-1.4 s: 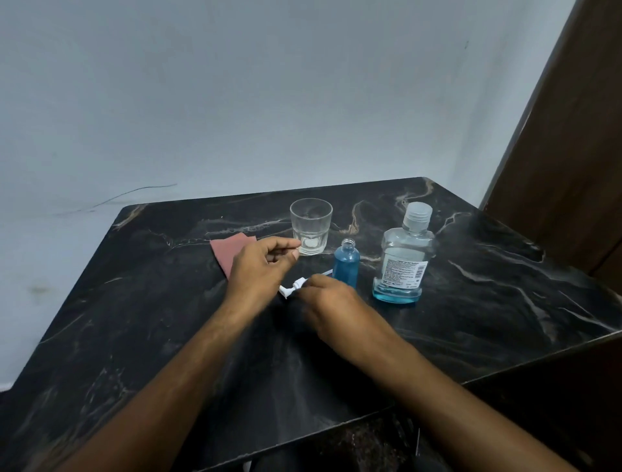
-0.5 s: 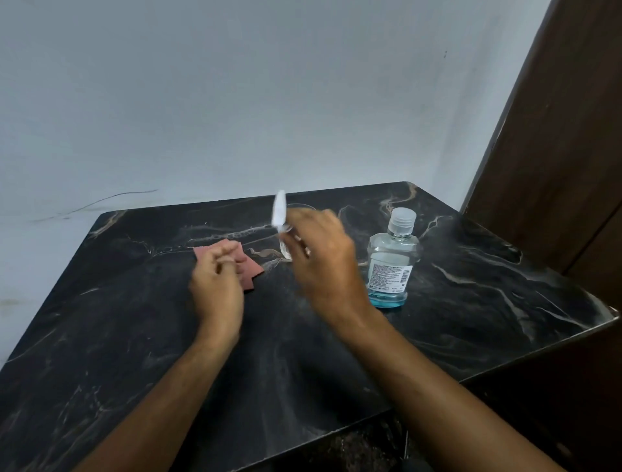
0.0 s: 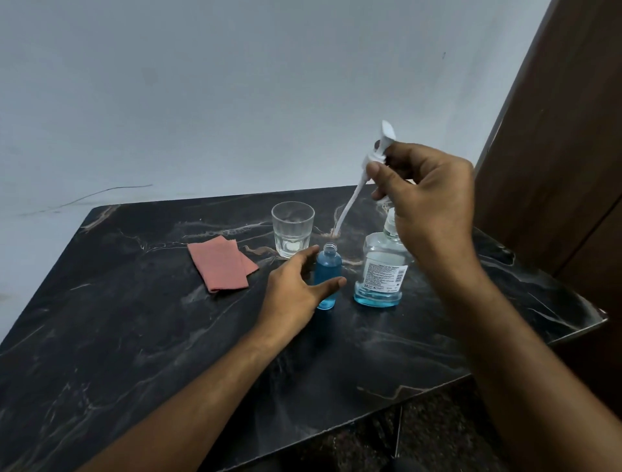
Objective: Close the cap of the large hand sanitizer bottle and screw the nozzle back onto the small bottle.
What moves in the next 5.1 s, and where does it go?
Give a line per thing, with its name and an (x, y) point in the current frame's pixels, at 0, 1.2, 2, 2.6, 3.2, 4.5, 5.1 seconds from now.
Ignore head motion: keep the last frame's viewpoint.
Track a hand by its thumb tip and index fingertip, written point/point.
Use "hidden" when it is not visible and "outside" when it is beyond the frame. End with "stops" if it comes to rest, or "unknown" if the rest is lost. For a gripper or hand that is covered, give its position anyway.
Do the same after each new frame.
white pump nozzle: (375, 158) (329, 234) (324, 230) (329, 234) (324, 234) (321, 235) (318, 235)
small blue sanitizer bottle: (328, 276) (321, 275) (313, 276) stops
left hand: (346, 280)/(318, 244) (341, 272)/(325, 249) (336, 268)/(310, 247) (340, 272)/(316, 253) (337, 271)/(311, 251) stops
right hand: (372, 162)/(378, 148) (326, 243)/(324, 239) (305, 239)/(323, 231) (317, 244)/(320, 224) (299, 244)/(330, 225) (303, 251)/(320, 240) (314, 249)/(313, 236)

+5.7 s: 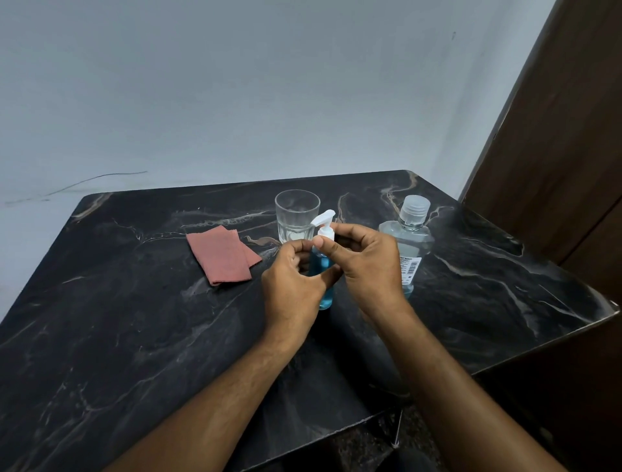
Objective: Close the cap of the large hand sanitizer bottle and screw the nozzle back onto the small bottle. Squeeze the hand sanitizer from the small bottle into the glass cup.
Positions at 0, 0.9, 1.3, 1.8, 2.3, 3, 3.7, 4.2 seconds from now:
white pump nozzle: (326, 227) (334, 230) (332, 232) (333, 233) (333, 233) (333, 233) (347, 224) (370, 223)
small blue sanitizer bottle: (323, 272) (328, 270) (329, 271) (330, 269) (329, 269) (330, 274) (341, 270) (371, 275)
large clear sanitizer bottle: (408, 251) (408, 251) (408, 251) (401, 227) (379, 197) (378, 204) stops
clear glass cup: (296, 217) (296, 217) (296, 217) (296, 217) (296, 217) (296, 217) (298, 216) (305, 226)
left hand: (344, 265)/(316, 244) (343, 268)/(323, 239) (353, 276)/(326, 237) (335, 273)/(328, 237) (339, 276)/(325, 239) (304, 274)/(316, 235) (323, 228)/(266, 202) (329, 232)/(293, 204)
right hand: (314, 239)/(324, 225) (324, 245)/(330, 228) (387, 233)/(443, 209) (379, 216)/(422, 182) (363, 183)/(400, 161) (376, 220)/(397, 194) (320, 266)/(331, 251) (350, 264)/(361, 250)

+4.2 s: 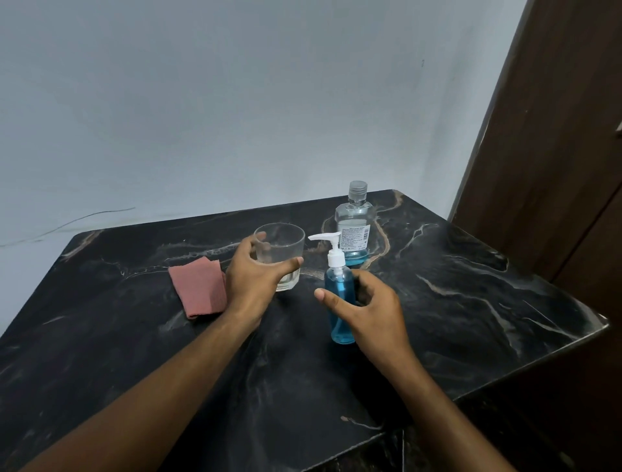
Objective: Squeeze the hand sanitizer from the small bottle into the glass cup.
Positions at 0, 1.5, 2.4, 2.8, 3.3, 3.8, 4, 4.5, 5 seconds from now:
white pump nozzle: (335, 250) (341, 284) stops
small blue sanitizer bottle: (340, 302) (356, 318) (353, 317) stops
clear glass cup: (279, 255) (289, 302) stops
left hand: (302, 260)/(268, 233) (302, 338)/(286, 275) stops
right hand: (317, 293)/(330, 277) (339, 327)/(328, 266) (336, 324)/(325, 264) (334, 323)/(324, 262) (335, 325)/(326, 275) (334, 326)/(326, 273) (335, 324)/(325, 268) (334, 323)/(328, 273) (333, 322)/(327, 273)

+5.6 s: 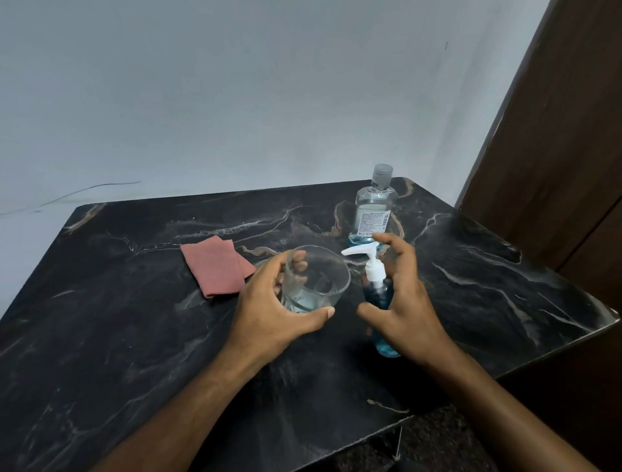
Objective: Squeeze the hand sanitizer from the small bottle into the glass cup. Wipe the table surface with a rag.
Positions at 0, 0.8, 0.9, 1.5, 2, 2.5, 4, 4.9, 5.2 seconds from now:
white pump nozzle: (373, 263) (361, 218) (361, 218) (352, 218) (327, 193) (321, 193) stops
small blue sanitizer bottle: (381, 304) (354, 266) (354, 266) (347, 262) (321, 230) stops
clear glass cup: (314, 280) (279, 232) stops
folded pink rag: (216, 266) (216, 266) (216, 266) (216, 266) (216, 266) (214, 265) (361, 299) (390, 316) (399, 337)
left hand: (331, 313)/(305, 254) (297, 241)/(266, 213) (293, 235)/(262, 210) (291, 239)/(263, 212) (248, 256)/(230, 222) (228, 268)/(238, 245) (280, 300)/(268, 275) (317, 308)/(296, 276) (328, 333)/(307, 286)
right hand: (360, 305)/(370, 236) (338, 249)/(357, 200) (338, 249)/(361, 195) (332, 247)/(355, 191) (311, 219)/(322, 193) (305, 223)/(320, 193) (351, 300)/(353, 270) (358, 317)/(352, 289) (337, 347)/(334, 306)

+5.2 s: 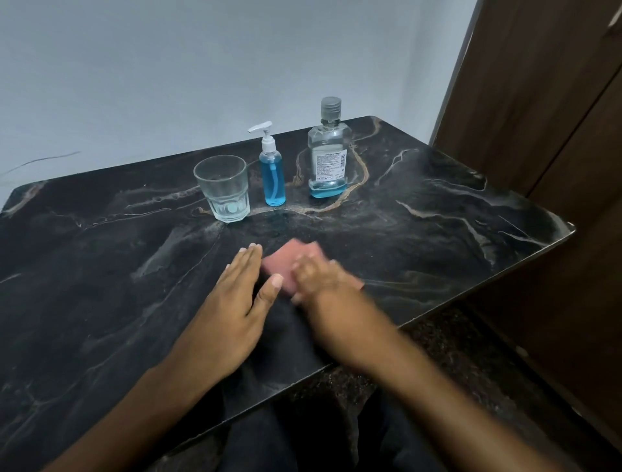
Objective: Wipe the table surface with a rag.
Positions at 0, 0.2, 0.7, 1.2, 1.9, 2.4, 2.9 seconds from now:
folded pink rag: (296, 265) (298, 284) (311, 296) (338, 244) (172, 343) (68, 272) (96, 232)
left hand: (277, 279)/(258, 237) (278, 277)/(261, 235) (284, 275)/(279, 240) (230, 278)/(226, 249) (197, 280)/(198, 246) (142, 246)/(140, 224) (138, 244)/(133, 223)
right hand: (297, 292)/(293, 254) (297, 313)/(288, 273) (293, 308)/(292, 271) (348, 251)/(350, 235) (240, 328)/(231, 291) (193, 219)/(187, 224) (147, 260)/(155, 235)

